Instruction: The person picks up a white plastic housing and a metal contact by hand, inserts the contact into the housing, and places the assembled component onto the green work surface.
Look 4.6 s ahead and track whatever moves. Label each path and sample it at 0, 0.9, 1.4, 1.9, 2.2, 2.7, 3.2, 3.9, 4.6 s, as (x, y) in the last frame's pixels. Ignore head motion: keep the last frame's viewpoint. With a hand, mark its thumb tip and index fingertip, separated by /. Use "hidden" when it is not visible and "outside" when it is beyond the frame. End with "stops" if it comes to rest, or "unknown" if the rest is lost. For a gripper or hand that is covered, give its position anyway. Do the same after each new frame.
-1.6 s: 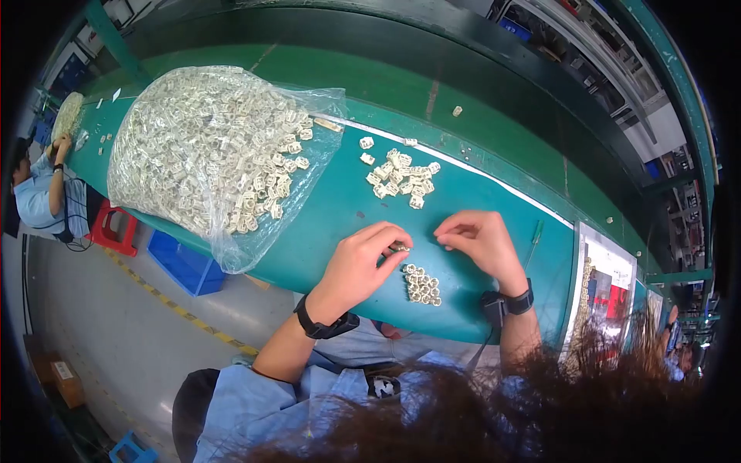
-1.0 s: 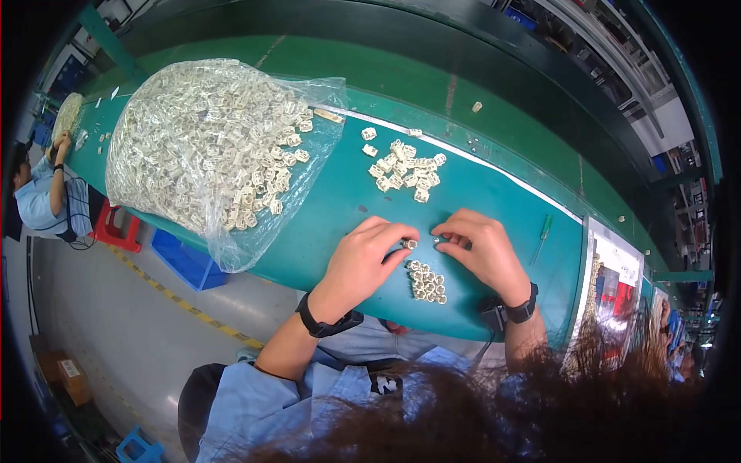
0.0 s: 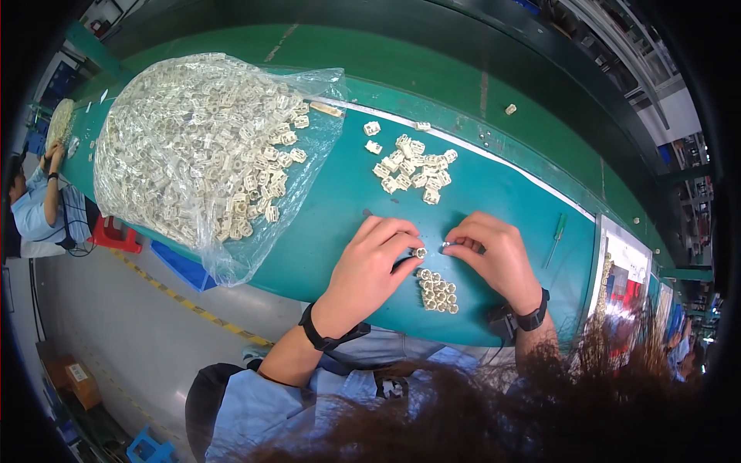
white plastic housing: (419, 251) (419, 253) (418, 253) (417, 253) (420, 253) (431, 266) stops
white plastic housing: (431, 197) (431, 197) (431, 197) (431, 197) (431, 197) (431, 197) (431, 197) (420, 207) (425, 239)
small metal contact: (445, 244) (423, 253) (421, 255) (422, 254) (423, 254) hidden hidden hidden hidden
right hand: (450, 254)/(450, 239) (430, 259)/(429, 247) (428, 262)/(428, 248) (428, 262)/(427, 248) (433, 259)/(434, 245) (491, 235)/(496, 225) (485, 221)/(489, 217) (456, 241)/(448, 235) (441, 260)/(448, 249)

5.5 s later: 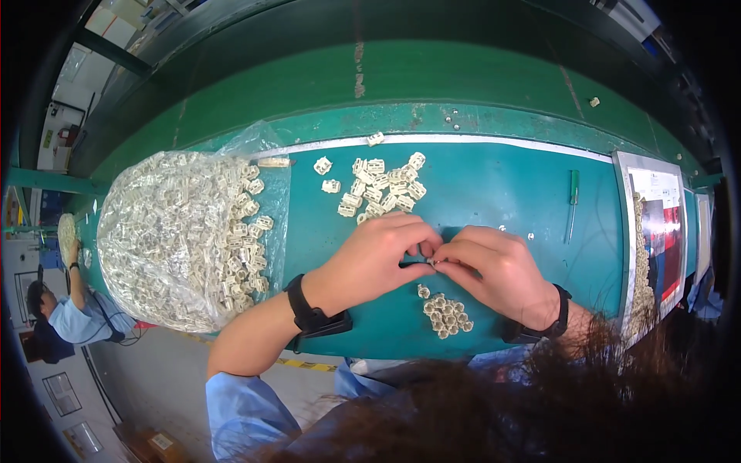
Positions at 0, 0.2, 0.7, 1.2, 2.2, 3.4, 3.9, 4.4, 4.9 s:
white plastic housing: (430, 260) (433, 261) (437, 263) (438, 266) (439, 268) (438, 267) (430, 255) (430, 237) (430, 242)
left hand: (428, 270)/(436, 252) (432, 269)/(437, 252) (433, 269)/(436, 257) (431, 272)/(432, 261) (430, 274)/(431, 261) (431, 274)/(431, 261) (424, 265)/(427, 250) (415, 249)/(421, 240) (414, 247)/(432, 237)

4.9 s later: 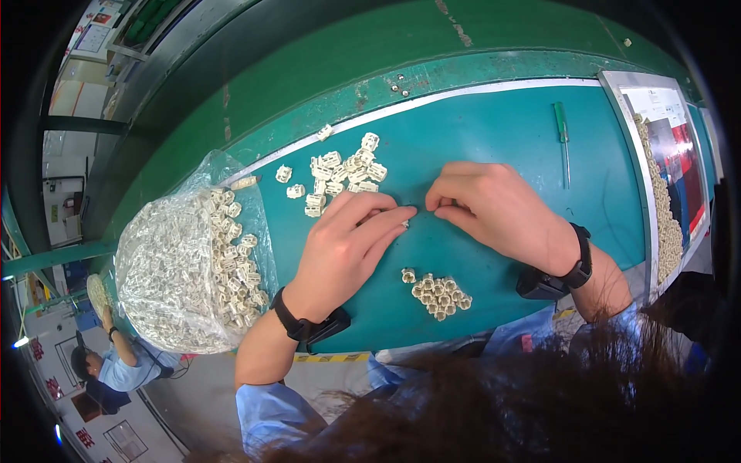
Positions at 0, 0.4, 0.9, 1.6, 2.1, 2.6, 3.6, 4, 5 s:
white plastic housing: (405, 223) (375, 208) (377, 208) (381, 207) (379, 207) (386, 204) (399, 227) (403, 235) (401, 239)
small metal contact: hidden hidden hidden hidden (423, 194) (433, 180) (436, 202) (423, 232) (412, 238)
left hand: (393, 232)/(406, 218) (373, 217)/(379, 204) (408, 204)/(409, 195) (388, 209)/(391, 197) (391, 208)/(393, 197) (393, 210)/(396, 197) (408, 238)/(407, 223) (414, 246)/(412, 221) (414, 247)/(412, 214)
right hand: (439, 215)/(436, 205) (408, 224)/(408, 205) (432, 198)/(433, 188) (412, 207)/(423, 178) (431, 202)/(444, 188) (430, 185)/(440, 177) (444, 209)/(438, 199) (435, 236)/(429, 225) (425, 244)/(415, 231)

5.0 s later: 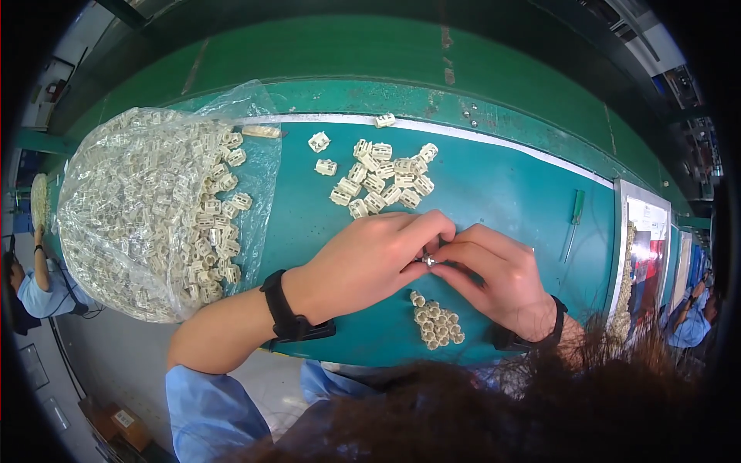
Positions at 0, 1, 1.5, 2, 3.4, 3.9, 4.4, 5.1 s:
white plastic housing: (427, 260) (429, 279) stops
white plastic housing: (391, 194) (391, 194) (391, 194) (391, 194) hidden (397, 193) (391, 190) (415, 244)
left hand: (426, 270)/(444, 240) (410, 277)/(442, 267) (411, 275)/(443, 262) (411, 274)/(444, 260) (415, 198)/(426, 189) (392, 205)/(406, 188) (382, 204)/(396, 185) (407, 252)/(428, 244)
right hand: (439, 271)/(439, 256) (490, 252)/(491, 236) (485, 253)/(489, 234) (477, 249)/(484, 224) (485, 214)/(480, 207) (461, 231)/(458, 221) (453, 248)/(451, 234) (449, 253)/(451, 244)

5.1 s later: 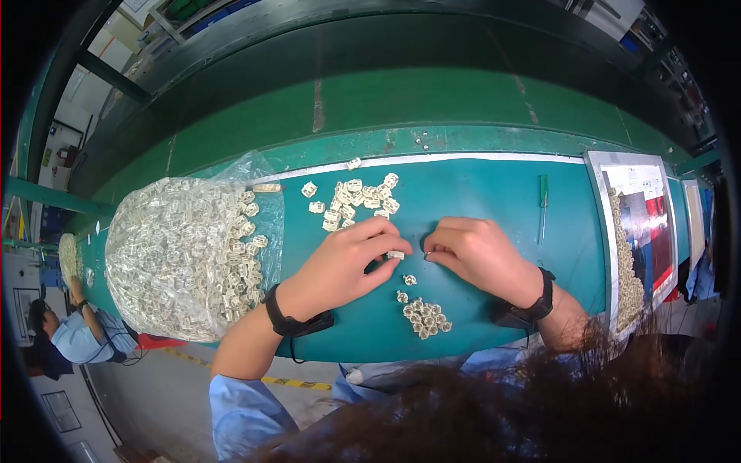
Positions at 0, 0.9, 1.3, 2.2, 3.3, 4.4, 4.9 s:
small metal contact: (426, 255) (407, 262) (408, 264) hidden hidden hidden hidden
left hand: (392, 263)/(407, 253) (409, 273)/(401, 258) (407, 272)/(402, 258) (317, 175)/(320, 164) (316, 166)/(319, 170) (352, 158)/(351, 143) (350, 157)/(348, 147)
right hand: (432, 258)/(431, 251) (413, 269)/(411, 258) (414, 271)/(412, 257) (470, 161)/(472, 151) (443, 161)/(451, 157) (399, 361)/(387, 353) (406, 355)/(395, 344)

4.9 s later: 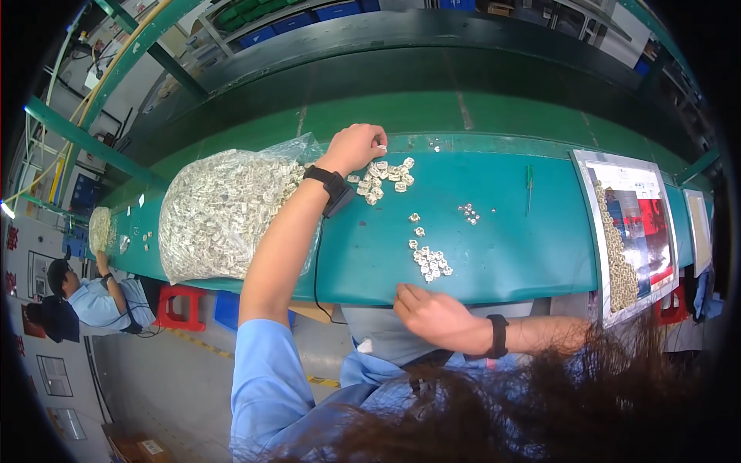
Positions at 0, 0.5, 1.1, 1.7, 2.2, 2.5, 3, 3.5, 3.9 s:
white plastic housing: (382, 148) (381, 149) (376, 143) (395, 199) (394, 213) (396, 201) stops
left hand: (379, 155)/(378, 147) (377, 156)/(376, 149) (379, 151)/(377, 145) (404, 212)/(404, 203) (396, 230)/(399, 223) (397, 217)/(401, 213) (404, 225)/(408, 213) stops
right hand: (415, 316)/(405, 304) (474, 277)/(485, 231) (494, 282)/(501, 242) (442, 159)/(440, 151) (455, 213)/(437, 214) (498, 284)/(481, 274) (468, 214)/(466, 198) (469, 204)/(469, 201) (459, 206)/(448, 199)

